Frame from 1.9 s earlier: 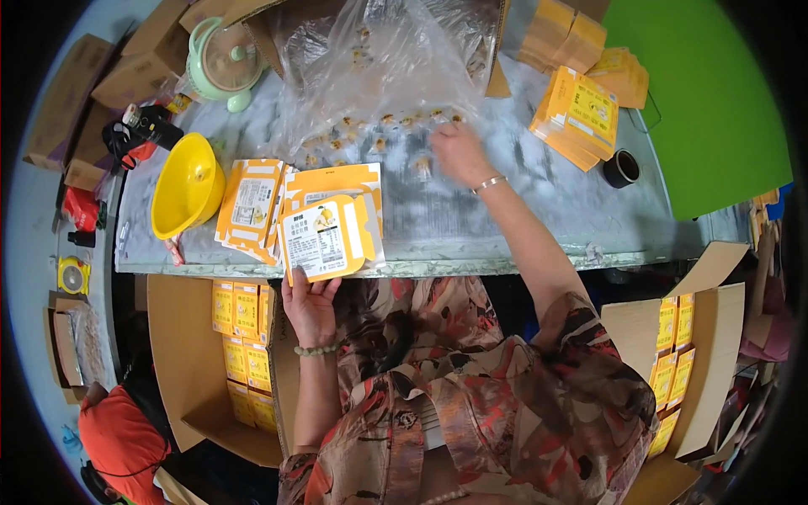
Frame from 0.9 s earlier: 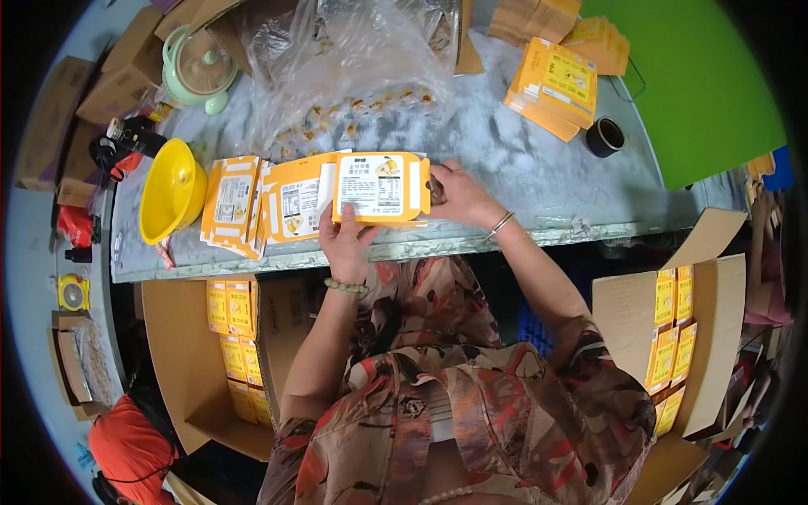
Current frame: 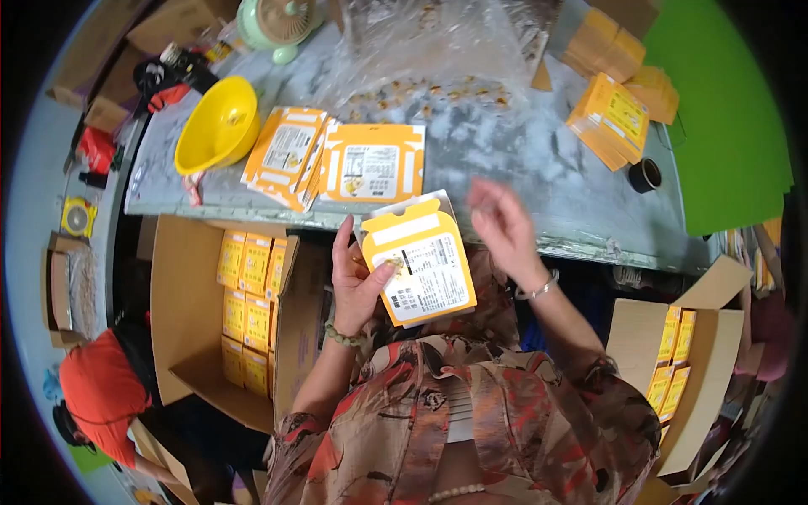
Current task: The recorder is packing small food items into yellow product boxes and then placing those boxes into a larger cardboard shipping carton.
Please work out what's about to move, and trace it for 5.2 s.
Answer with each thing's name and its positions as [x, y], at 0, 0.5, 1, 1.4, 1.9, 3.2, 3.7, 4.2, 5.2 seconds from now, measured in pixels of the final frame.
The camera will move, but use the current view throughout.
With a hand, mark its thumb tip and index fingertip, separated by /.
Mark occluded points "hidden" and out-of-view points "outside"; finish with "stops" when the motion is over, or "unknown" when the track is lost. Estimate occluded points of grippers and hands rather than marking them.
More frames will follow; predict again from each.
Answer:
yellow product box: [419, 263] [413, 295] [426, 269] [318, 280] [226, 325] [228, 313] stops
yellow product box: [371, 165] [371, 165] [371, 165] [371, 165] [371, 165] [371, 164] [358, 164] [410, 283] [413, 285]
left hand: [393, 264]/[355, 217] [375, 277]/[384, 259] [351, 270]/[352, 249] [286, 255]/[296, 234] [233, 338]/[230, 352] [354, 210]/[350, 194] [349, 208]/[345, 191] [384, 268]/[386, 238] [369, 250]/[382, 254]
right hand: [469, 221]/[465, 194] [448, 269]/[438, 254] [452, 276]/[457, 217] [374, 323]/[319, 257] [431, 201]/[422, 182] [413, 151]/[428, 136] [393, 157]/[402, 148] [446, 267]/[433, 255] [441, 251]/[439, 220]

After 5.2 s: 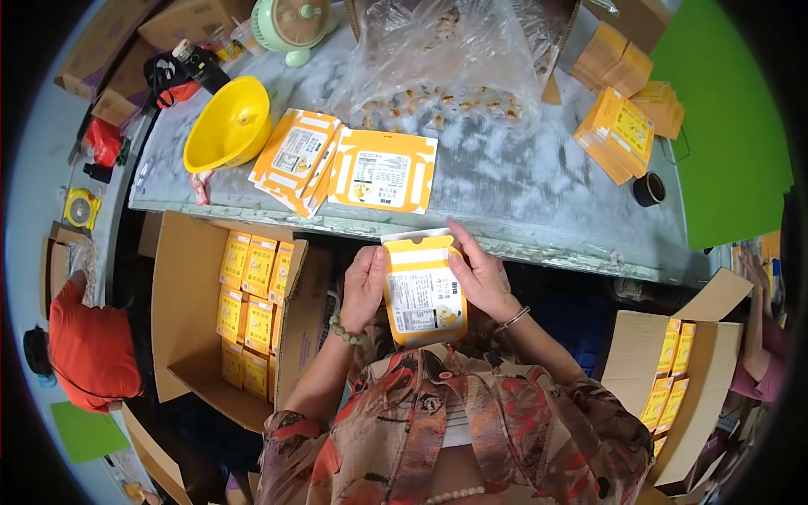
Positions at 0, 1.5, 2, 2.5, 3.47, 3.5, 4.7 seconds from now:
yellow product box: [424, 290] [399, 222] [391, 212] [380, 216] [394, 210] [397, 209] [444, 172]
handful of wrapped candies: hidden hidden [482, 170] [494, 179] [538, 186] [540, 186] hidden
left hand: [381, 254]/[392, 259] [359, 218]/[362, 205] [347, 212]/[352, 201] [330, 223]/[338, 215] [344, 219]/[350, 209] [348, 218]/[354, 209] [404, 202]/[417, 192]
right hand: [452, 258]/[451, 228] [414, 100]/[420, 93] [497, 166]/[496, 149] [530, 179]/[531, 161] [495, 227]/[496, 207] [505, 225]/[506, 204] [480, 204]/[494, 152]

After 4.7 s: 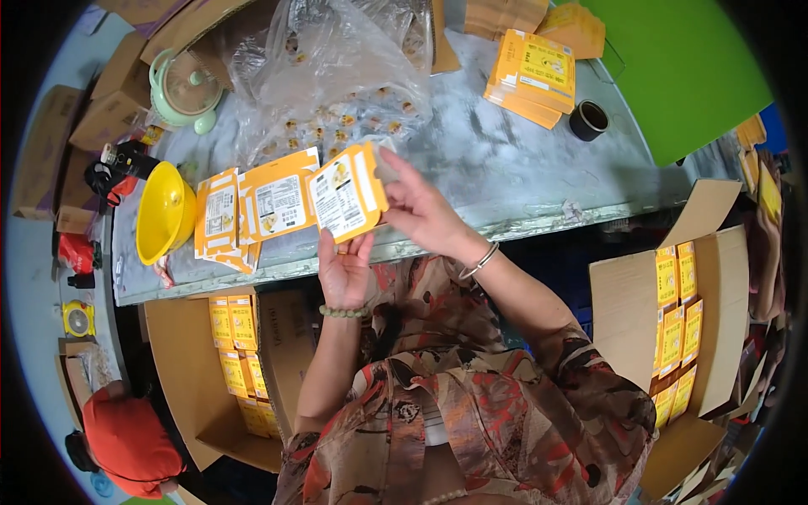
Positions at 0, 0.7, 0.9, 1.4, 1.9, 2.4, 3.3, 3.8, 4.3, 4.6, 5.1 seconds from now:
yellow product box: [345, 193] [287, 246] [290, 249] [302, 230] [353, 180] [347, 171] [371, 314] [376, 324] [279, 329] [214, 366] [266, 366]
handful of wrapped candies: hidden [355, 134] [365, 144] [393, 168] [424, 181] hidden hidden hidden hidden hidden hidden
left hand: [323, 233]/[336, 217] [271, 288]/[280, 271] [273, 290]/[282, 274] [281, 264]/[286, 252] [323, 198]/[323, 191] [329, 211]/[335, 197] [337, 308]/[343, 297] [346, 330]/[350, 318] [253, 303]/[280, 276] [225, 380]/[226, 373] [274, 378]/[281, 376]
right hand: [383, 214]/[378, 157] [349, 175]/[346, 147] [368, 187]/[366, 160] [396, 188]/[387, 159] [440, 206]/[423, 156] [390, 161]/[381, 144] [391, 284]/[377, 258] [396, 321]/[382, 301] [325, 366]/[245, 353] [302, 260]/[271, 231] [407, 214]/[400, 197]

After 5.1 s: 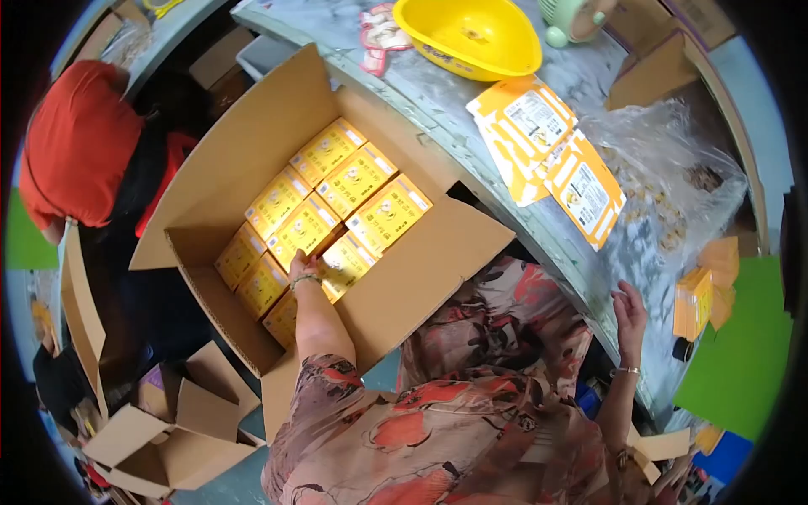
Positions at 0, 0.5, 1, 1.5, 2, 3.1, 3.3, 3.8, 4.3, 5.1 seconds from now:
yellow product box: [586, 192] [586, 192] [581, 188] [591, 335] [614, 336] [598, 353] [579, 337] [581, 268] [584, 259] [616, 259]
handful of wrapped candies: hidden hidden hidden hidden hidden hidden hidden [628, 234] [634, 299] [625, 301]
left hand: [295, 247]/[300, 250] [426, 164]/[422, 146] [541, 208]/[556, 200] [574, 300]/[587, 281] [585, 331]/[579, 308] [569, 334]/[572, 325] [555, 314]/[556, 301] [552, 243]/[549, 236] [554, 236]/[552, 230] [593, 241]/[586, 229]
right hand: [617, 299]/[621, 285] [616, 206]/[615, 203] [593, 210]/[596, 208] [600, 316]/[602, 314] [629, 326]/[633, 317] [599, 342]/[599, 333] [624, 256]/[625, 241] [616, 247]/[621, 234] [646, 315]/[657, 302] [622, 332]/[647, 295]

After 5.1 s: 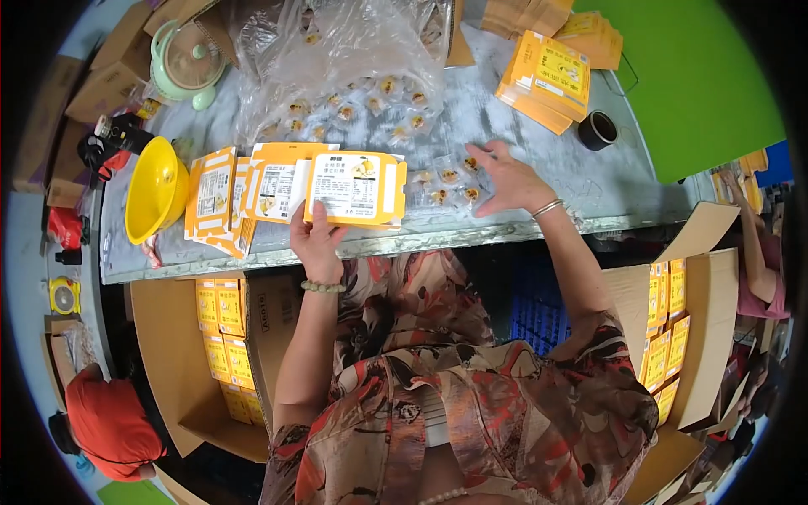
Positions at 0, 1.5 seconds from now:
yellow product box: [353, 188] [313, 221]
left hand: [317, 205]/[315, 197] [281, 253]/[288, 242]
right hand: [483, 210]/[472, 148] [394, 149]/[388, 132]

